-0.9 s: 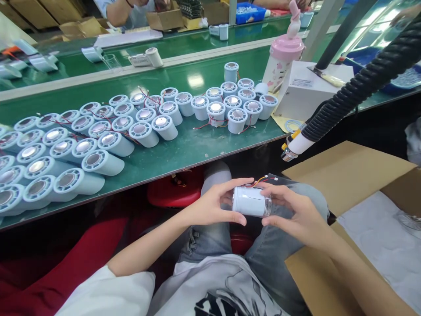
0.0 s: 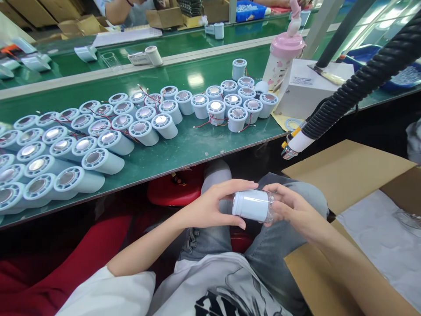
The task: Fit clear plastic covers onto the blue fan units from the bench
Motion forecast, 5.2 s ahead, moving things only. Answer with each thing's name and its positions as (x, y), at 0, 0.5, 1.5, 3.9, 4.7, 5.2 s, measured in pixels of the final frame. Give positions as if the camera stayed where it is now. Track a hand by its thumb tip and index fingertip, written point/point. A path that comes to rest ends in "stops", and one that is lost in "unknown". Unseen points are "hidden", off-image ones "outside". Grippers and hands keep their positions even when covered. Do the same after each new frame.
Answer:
blue fan unit: (251, 205) (252, 206) (252, 202) (220, 70) stops
blue fan unit: hidden hidden hidden (213, 186) (246, 199) (249, 196)
left hand: (246, 232)/(258, 186) (245, 232)/(259, 188) (247, 219)/(252, 181) (200, 156)/(223, 181) (253, 221)/(257, 187) (252, 210)/(253, 180)
right hand: (267, 202)/(262, 193) (268, 188)/(259, 202) (262, 217)/(256, 194) unknown

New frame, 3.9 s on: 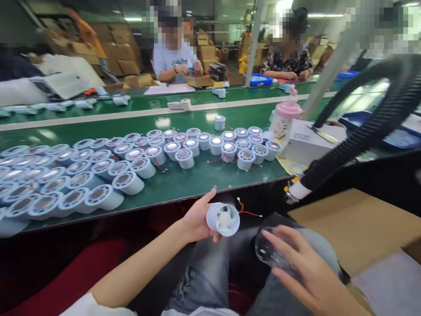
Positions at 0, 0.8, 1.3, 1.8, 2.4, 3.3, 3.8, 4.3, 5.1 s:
blue fan unit: (223, 219) (254, 239) (258, 236) (259, 242) (258, 242) (67, 173) (79, 169) stops
clear plastic cover: hidden (270, 246) (269, 239) (270, 245) (269, 245) hidden hidden (256, 255) (267, 248)
blue fan unit: (156, 155) (156, 155) (156, 155) (156, 155) (156, 155) (156, 155) (156, 155) (179, 201) (251, 242)
left hand: (215, 188)/(233, 216) (260, 266)/(266, 228) (260, 252)/(262, 219) (255, 270)/(267, 222) (253, 270)/(264, 220) (79, 174)/(60, 165) (152, 169)/(140, 170) (177, 184)/(188, 193) (257, 272)/(263, 231)

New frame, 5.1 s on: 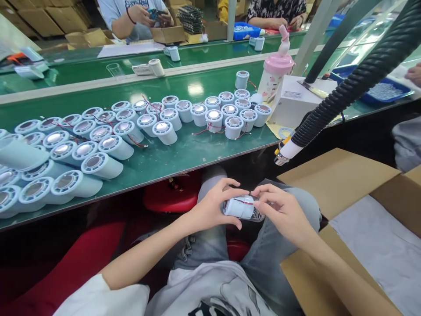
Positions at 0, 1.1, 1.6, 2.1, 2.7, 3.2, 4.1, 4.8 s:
clear plastic cover: (254, 210) hidden hidden (249, 215) (259, 199) (255, 208) (251, 205) (278, 182)
blue fan unit: (239, 207) outside outside (5, 185) (5, 185) (5, 185) (5, 185) hidden
blue fan unit: (164, 132) (164, 132) (164, 132) (170, 142) (229, 210) (239, 204) (241, 204) (272, 174)
left hand: (246, 231)/(250, 195) (5, 182)/outside outside (174, 136)/(167, 138) (240, 202)/(244, 204) (245, 226)/(250, 194) (238, 228)/(246, 184) (272, 172)/(279, 163)

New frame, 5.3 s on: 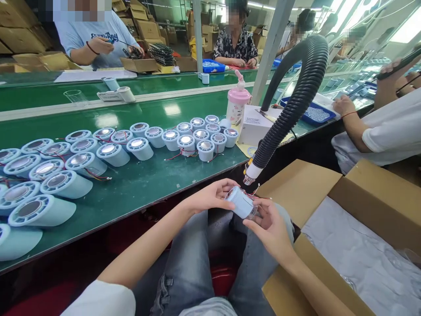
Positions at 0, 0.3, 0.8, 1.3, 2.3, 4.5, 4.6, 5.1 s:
clear plastic cover: (251, 209) (245, 233) (248, 245) (248, 248) (241, 240) hidden hidden hidden
blue fan unit: (240, 203) (234, 231) (235, 244) (235, 247) (230, 240) (162, 120) stops
blue fan unit: hidden hidden hidden hidden hidden (149, 212) (175, 230) (216, 227)
clear plastic cover: hidden hidden hidden hidden hidden hidden (223, 234) (231, 229)
left hand: (237, 211)/(242, 190) (229, 259)/(241, 212) (230, 278)/(243, 222) (230, 282)/(243, 225) (234, 262)/(236, 217) (145, 192)/(154, 203) (176, 206)/(185, 219) (225, 252)/(222, 213)
right hand: (246, 220)/(254, 206) (248, 250)/(246, 226) (254, 254)/(248, 229) (253, 231)/(246, 232) (245, 261)/(239, 235) unknown

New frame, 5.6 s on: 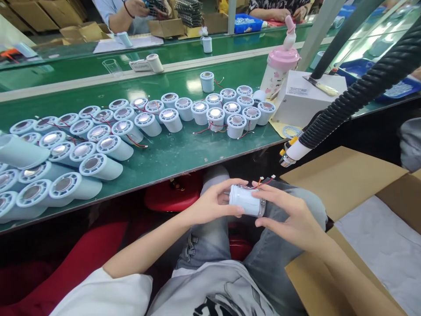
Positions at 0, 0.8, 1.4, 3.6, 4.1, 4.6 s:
blue fan unit: (245, 201) (249, 208) (251, 210) (202, 77) (240, 73) (240, 73)
clear plastic cover: (257, 205) (260, 209) (262, 212) hidden hidden hidden
blue fan unit: hidden hidden hidden hidden (129, 148) (192, 177)
left hand: (247, 214)/(249, 185) (244, 235)/(254, 187) (244, 236)/(256, 191) (207, 77)/(200, 69) (145, 139)/(126, 141) (187, 176)/(191, 168)
right hand: (259, 215)/(254, 198) (263, 214)/(259, 196) (267, 193)/(260, 207) unknown

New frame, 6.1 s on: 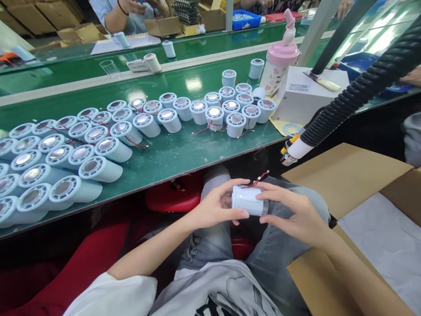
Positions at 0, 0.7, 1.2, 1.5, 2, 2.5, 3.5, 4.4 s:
blue fan unit: (248, 200) (274, 177) (265, 181) (260, 203) (263, 215) (264, 216) (261, 212) (257, 213)
clear plastic cover: (259, 203) (284, 186) (283, 190) (272, 206) (275, 218) (276, 220) (272, 215) (265, 215)
left hand: (250, 217)/(249, 183) (274, 183)/(277, 163) (262, 194)/(268, 165) (256, 229)/(269, 187) (255, 244)/(272, 195) (255, 244)/(273, 198) (255, 239)/(267, 190) (246, 231)/(258, 190)
right hand: (262, 217)/(256, 199) (280, 193)/(288, 181) (272, 198)/(279, 182) (273, 222)/(273, 199) (282, 222)/(275, 202) (284, 201)/(273, 212) (272, 228)/(268, 198) (264, 231)/(257, 200)

